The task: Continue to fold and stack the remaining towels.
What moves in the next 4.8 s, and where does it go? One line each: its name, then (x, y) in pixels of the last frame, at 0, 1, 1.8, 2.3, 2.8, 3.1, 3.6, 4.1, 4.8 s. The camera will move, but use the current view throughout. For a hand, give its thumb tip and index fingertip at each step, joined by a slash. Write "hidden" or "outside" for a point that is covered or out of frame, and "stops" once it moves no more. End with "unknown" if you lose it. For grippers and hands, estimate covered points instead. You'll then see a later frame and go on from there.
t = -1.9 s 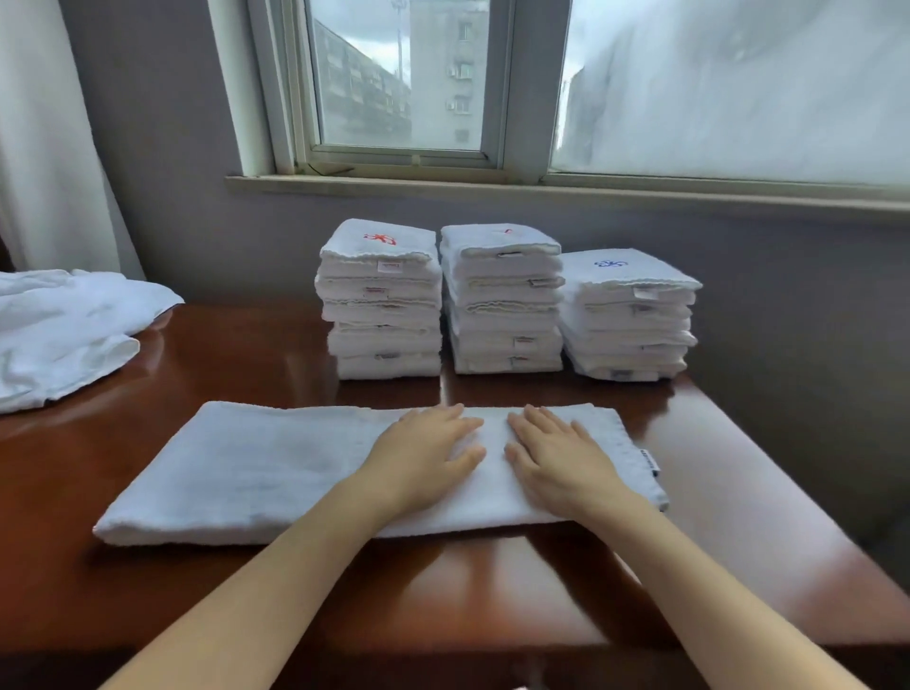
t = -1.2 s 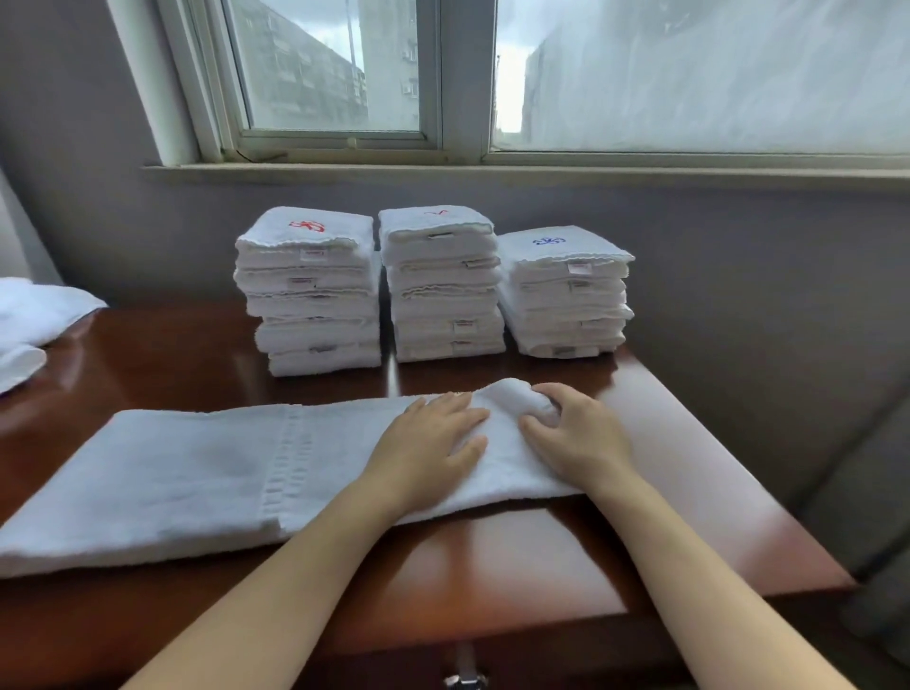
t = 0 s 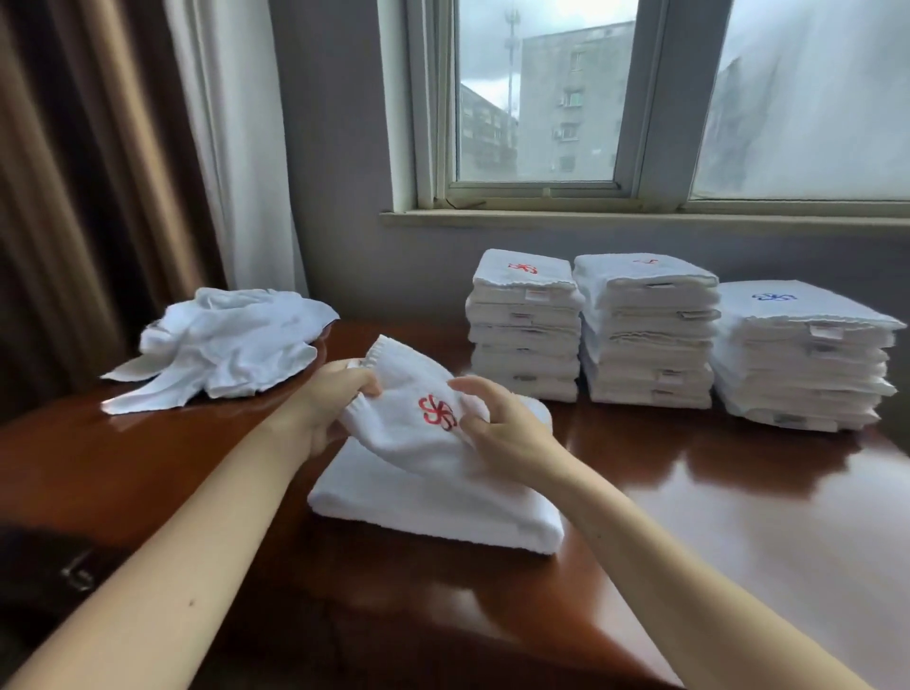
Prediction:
white towel with red logo: (434, 448) (425, 471) (428, 474) (454, 488) (567, 538) (570, 539) (575, 547) (625, 549) (882, 278)
left hand: (372, 391)/(392, 381) (391, 416)/(404, 407) (389, 422)/(398, 405) (405, 437)/(395, 426) (507, 507)/(480, 502) (499, 500)/(495, 444) (498, 518)/(506, 448) (527, 511)/(533, 428) (695, 299)/(737, 214)
right hand: (464, 411)/(445, 380) (430, 458)/(449, 419) (424, 467)/(439, 419) (481, 522)/(470, 506) (614, 488)/(603, 486) (618, 503)/(605, 458) (615, 511)/(601, 446) (676, 526)/(645, 437) outside

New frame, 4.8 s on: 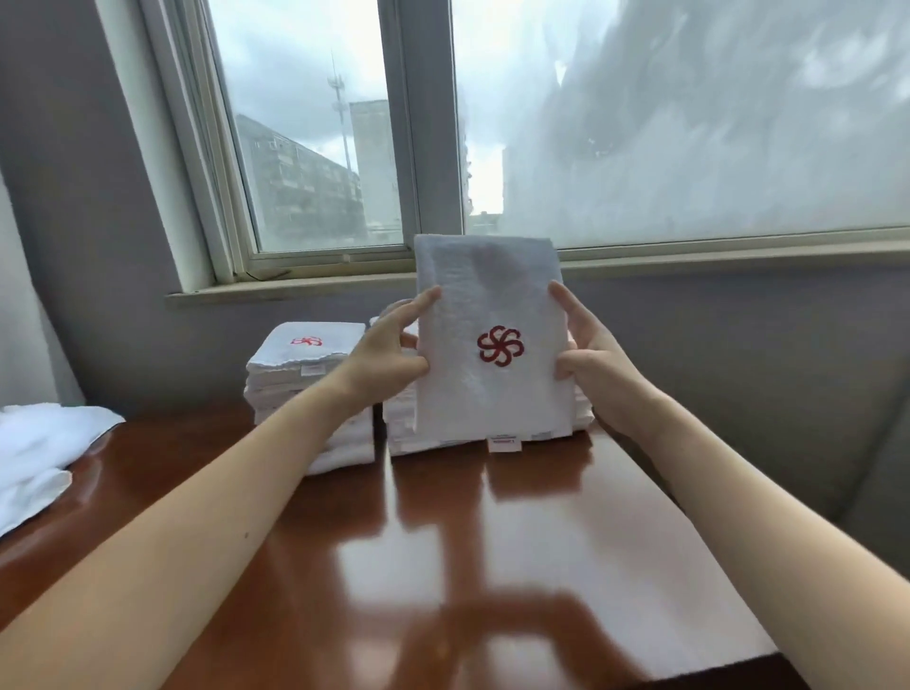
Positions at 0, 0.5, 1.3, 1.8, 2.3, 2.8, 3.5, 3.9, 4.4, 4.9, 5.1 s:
white towel with red logo: (492, 341) (530, 270) (525, 309) (518, 319) stops
white towel with red logo: (40, 444) (40, 444) (40, 444) (40, 444) (40, 444) (40, 444) (40, 444) outside outside (17, 504) (79, 540)
left hand: (417, 361)/(433, 289) (476, 291)/(481, 243) (497, 324)/(498, 326) (373, 381)/(362, 339) (26, 525)/(2, 479) outside outside outside outside outside (97, 370)/(100, 370)
right hand: (560, 378)/(544, 289) (579, 286)/(558, 231) (553, 311)/(545, 296) (390, 364)/(369, 329) (104, 476)/(74, 454) (7, 497)/outside outside outside outside (78, 400)/(91, 411) (152, 344)/(138, 355)

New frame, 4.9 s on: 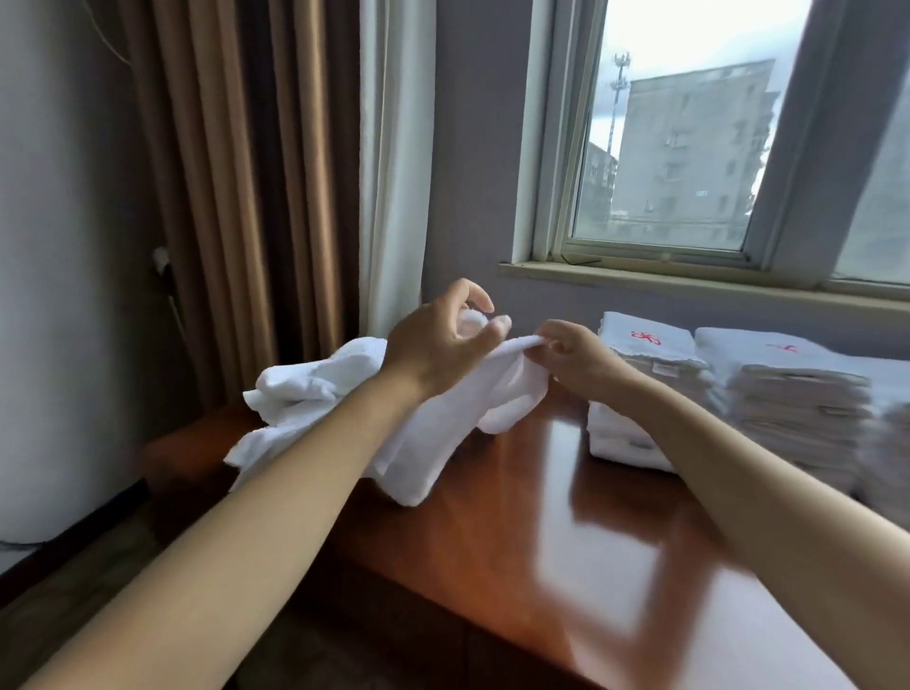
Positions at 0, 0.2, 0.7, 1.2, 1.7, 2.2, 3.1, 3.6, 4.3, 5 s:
white towel with red logo: (455, 405) (497, 452) (779, 518) (734, 449) (772, 394) (648, 562) (612, 557) (621, 556) (633, 577) (642, 583)
left hand: (501, 321)/(490, 316) (597, 338)/(584, 337) (800, 261)/(764, 295) (683, 236)/(669, 252) (817, 101)/(759, 107) (623, 369)/(623, 339) (715, 561)/(709, 532) (701, 545)/(699, 537) (636, 511)/(635, 501) (647, 473)/(639, 474)
right hand: (531, 349)/(540, 361) (622, 325)/(618, 333) outside outside outside (732, 421)/(721, 390) (900, 555)/(879, 541) (880, 579)/(848, 532) (787, 532)/(789, 556) (797, 555)/(783, 547)

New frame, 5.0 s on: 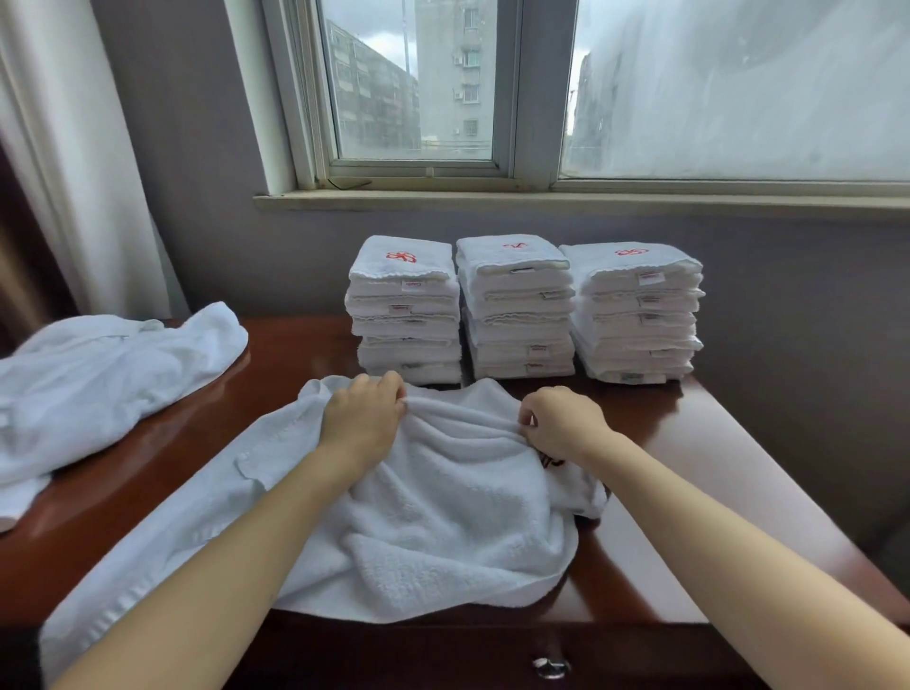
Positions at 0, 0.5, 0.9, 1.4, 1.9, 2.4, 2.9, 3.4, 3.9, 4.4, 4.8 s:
white towel with red logo: (405, 498) (421, 461) (474, 285) (543, 503) (564, 468) (639, 497) (642, 484) (645, 461) (617, 468) (602, 460) (513, 473)
left hand: (402, 393)/(396, 396) (374, 351)/(388, 360) (396, 232)/(394, 222) (539, 451)/(521, 447) (602, 499)/(591, 452) (635, 472)/(645, 460) (353, 456)/(376, 445) (435, 448)/(430, 414) (534, 428)/(539, 428) (434, 339)/(447, 345) (313, 271)/(332, 266)
right hand: (527, 424)/(520, 421) (551, 329)/(550, 333) (623, 211)/(615, 208) (653, 440)/(637, 449) (634, 468)/(628, 445) (695, 454)/(691, 432) (408, 497)/(384, 437) (463, 332)/(454, 334) (571, 254)/(570, 245) (600, 246)/(600, 236) (393, 264)/(386, 267)

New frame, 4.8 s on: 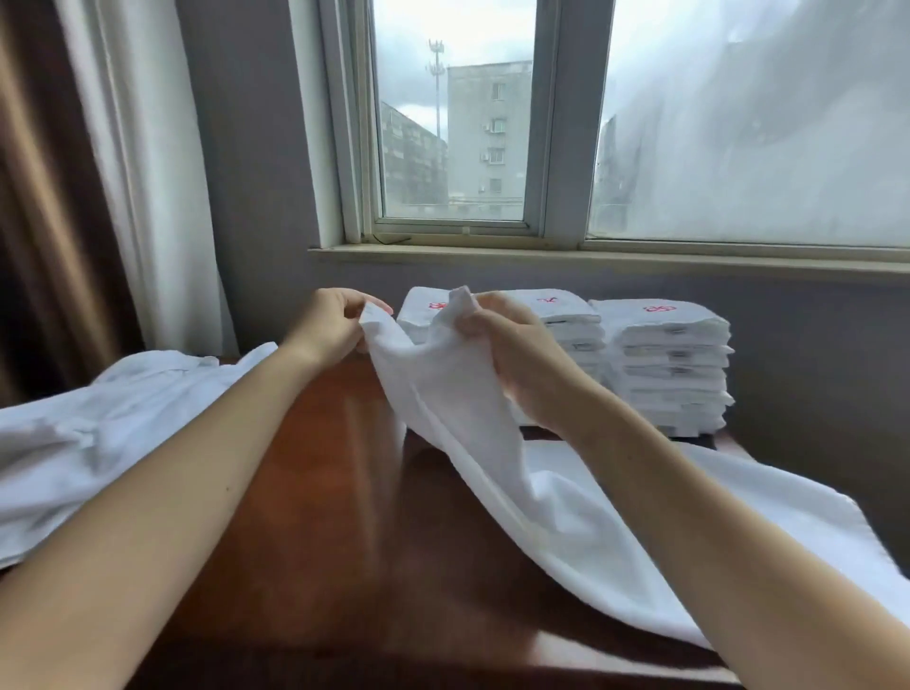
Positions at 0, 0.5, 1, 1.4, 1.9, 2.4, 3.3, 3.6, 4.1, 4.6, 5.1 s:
white towel with red logo: (555, 512) (534, 500) (533, 517) (558, 540) (527, 526) (508, 529) (477, 517) (463, 514) (434, 502) (446, 504) (398, 538)
left hand: (373, 320)/(389, 317) (293, 462)/(307, 464) (325, 611)/(308, 576) (299, 507)/(294, 500) (252, 515)/(232, 510) (333, 497)/(333, 469) (265, 501)/(251, 498) (262, 486)/(265, 480) (238, 491)/(227, 469) (298, 510)/(299, 477) (246, 466)/(239, 426)
right hand: (452, 318)/(447, 321) (338, 480)/(328, 471) (374, 558)/(363, 561) (381, 532)/(423, 516) (391, 481)/(409, 496) (391, 476)/(374, 470) (338, 489)/(340, 466) (331, 486)/(337, 453) (322, 467)/(331, 443) (331, 457)/(327, 466) (259, 423)/(263, 432)

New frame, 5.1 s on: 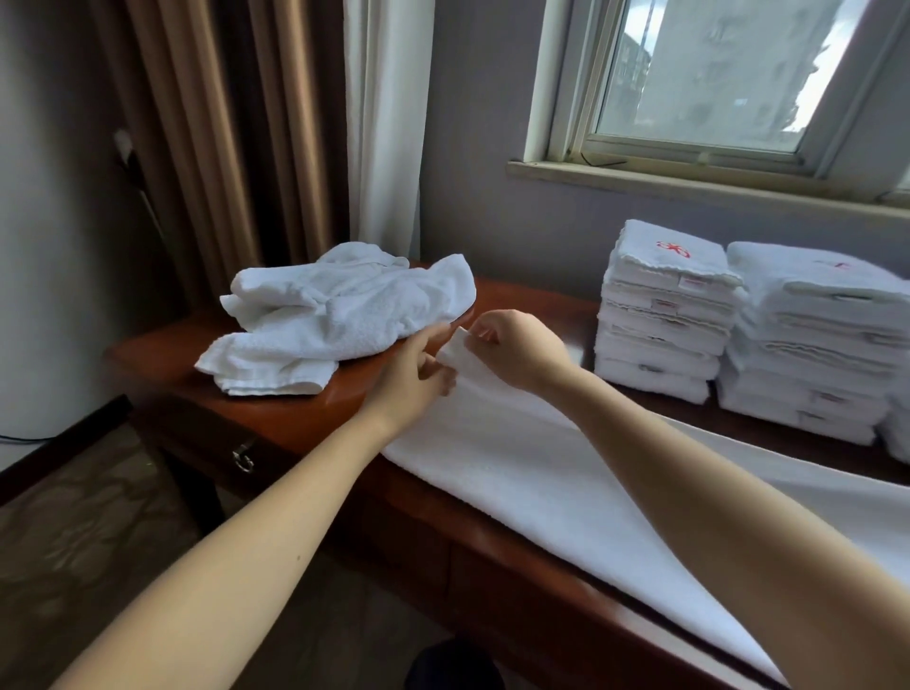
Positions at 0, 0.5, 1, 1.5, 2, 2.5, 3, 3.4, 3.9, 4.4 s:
white towel with red logo: (619, 498) (674, 531) (787, 597) (787, 597) (848, 605) (847, 603) (849, 607) (871, 646) (790, 665) (789, 611)
left hand: (453, 370)/(452, 330) (390, 394)/(430, 394) (663, 465)/(705, 480) outside outside outside outside outside outside outside
right hand: (472, 332)/(471, 342) (468, 401)/(459, 413) (770, 480)/(749, 479) outside outside outside outside outside outside outside

